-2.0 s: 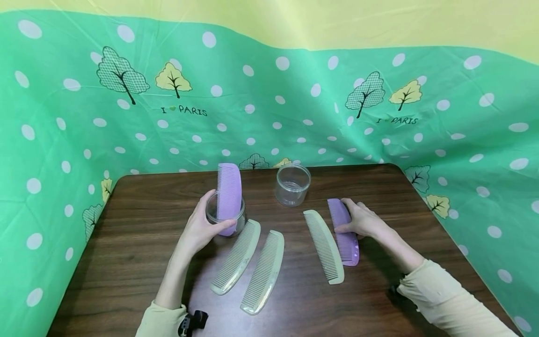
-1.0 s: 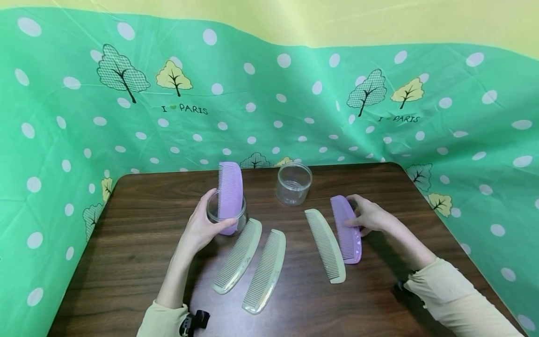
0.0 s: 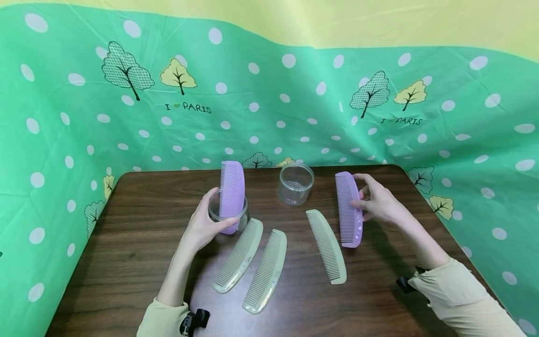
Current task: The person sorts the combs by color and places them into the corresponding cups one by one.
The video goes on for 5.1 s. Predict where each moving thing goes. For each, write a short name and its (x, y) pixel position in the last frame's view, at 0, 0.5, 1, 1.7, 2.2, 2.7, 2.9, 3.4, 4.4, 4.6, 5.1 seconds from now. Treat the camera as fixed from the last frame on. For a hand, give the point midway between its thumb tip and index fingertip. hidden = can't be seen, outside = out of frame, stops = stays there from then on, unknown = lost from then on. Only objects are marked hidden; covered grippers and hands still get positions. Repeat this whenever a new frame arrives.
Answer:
purple comb: (349, 210) (343, 199) (333, 189) (310, 177) (292, 171) (277, 170) (272, 170) (259, 165) (236, 175) (235, 179) (234, 185)
right hand: (361, 190) (356, 179) (347, 169) (324, 157) (308, 153) (291, 151) (286, 151) (273, 147) (250, 155) (248, 159) (248, 165)

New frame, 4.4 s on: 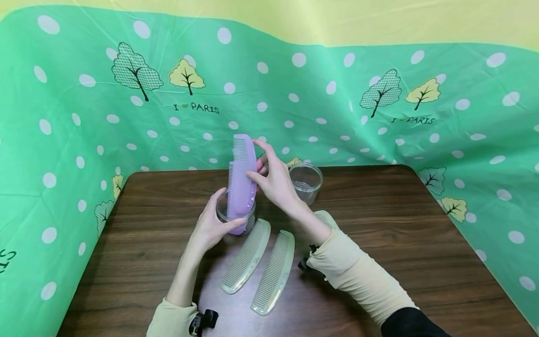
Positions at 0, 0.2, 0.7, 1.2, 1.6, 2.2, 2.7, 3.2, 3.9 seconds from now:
purple comb: (244, 176) (243, 180) (242, 185) (242, 191) stops
right hand: (258, 156) (256, 160) (256, 166) (256, 172) (257, 176) (264, 175) (269, 183) (271, 201) (265, 234)

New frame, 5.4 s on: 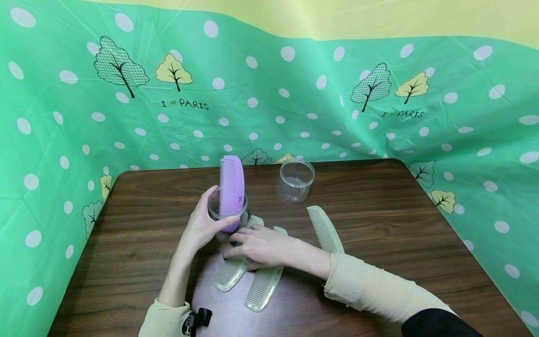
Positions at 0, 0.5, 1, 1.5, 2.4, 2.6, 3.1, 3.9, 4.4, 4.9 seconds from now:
pale green comb: (240, 256) (239, 256) (239, 255) (238, 254) (240, 249) (241, 248) (244, 245) (268, 222) (283, 208) (299, 191)
right hand: (243, 265) (243, 265) (242, 266) (245, 258) (246, 255) (246, 256) (251, 247) (277, 223) (294, 208) (314, 191)

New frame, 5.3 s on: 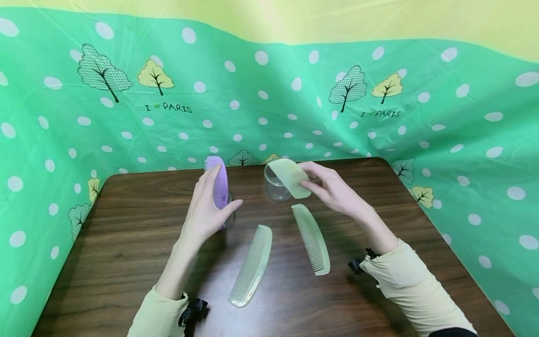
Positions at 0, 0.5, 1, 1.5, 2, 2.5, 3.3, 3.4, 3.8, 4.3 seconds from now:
pale green comb: (290, 178) (303, 167) (313, 159) (317, 154) (317, 149) (314, 141) (305, 138) (304, 139) (298, 143) (293, 148)
left hand: (238, 183) (256, 178) (272, 175) (279, 172) (285, 171) (287, 170) (286, 173) (286, 174) (285, 179) (284, 181)
right hand: (305, 179) (318, 168) (326, 159) (329, 154) (330, 148) (328, 141) (316, 137) (315, 138) (309, 142) (304, 147)

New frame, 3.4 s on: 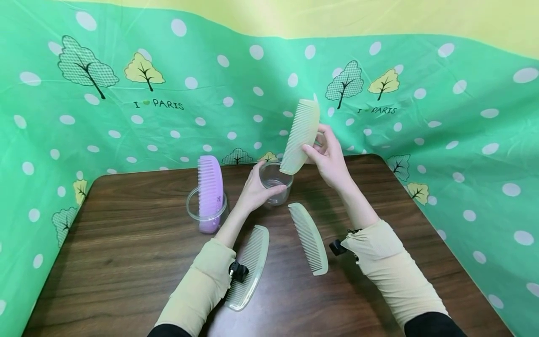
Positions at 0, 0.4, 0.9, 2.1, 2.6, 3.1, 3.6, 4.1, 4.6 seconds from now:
pale green comb: (301, 137) (295, 141) (289, 146) (283, 157) (282, 163) (281, 166) (277, 176) (276, 180) (275, 185)
clear cup: (275, 183) (274, 189) (272, 191) (271, 196) stops
left hand: (283, 173) (281, 178) (280, 180) (279, 184) stops
right hand: (312, 136) (306, 140) (301, 145) (296, 155) (295, 160) (293, 163) (290, 169) (288, 175) (288, 175)

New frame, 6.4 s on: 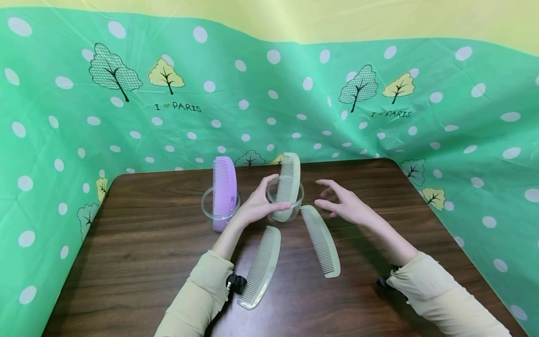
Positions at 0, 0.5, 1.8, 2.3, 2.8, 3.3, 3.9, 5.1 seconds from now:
pale green comb: (323, 241) (323, 241) (323, 241) (323, 242) (322, 241) (322, 241) (323, 240) (330, 221)
right hand: (325, 191) (326, 202) (322, 221) (321, 224) (322, 225) (322, 224) (326, 220) (338, 201)

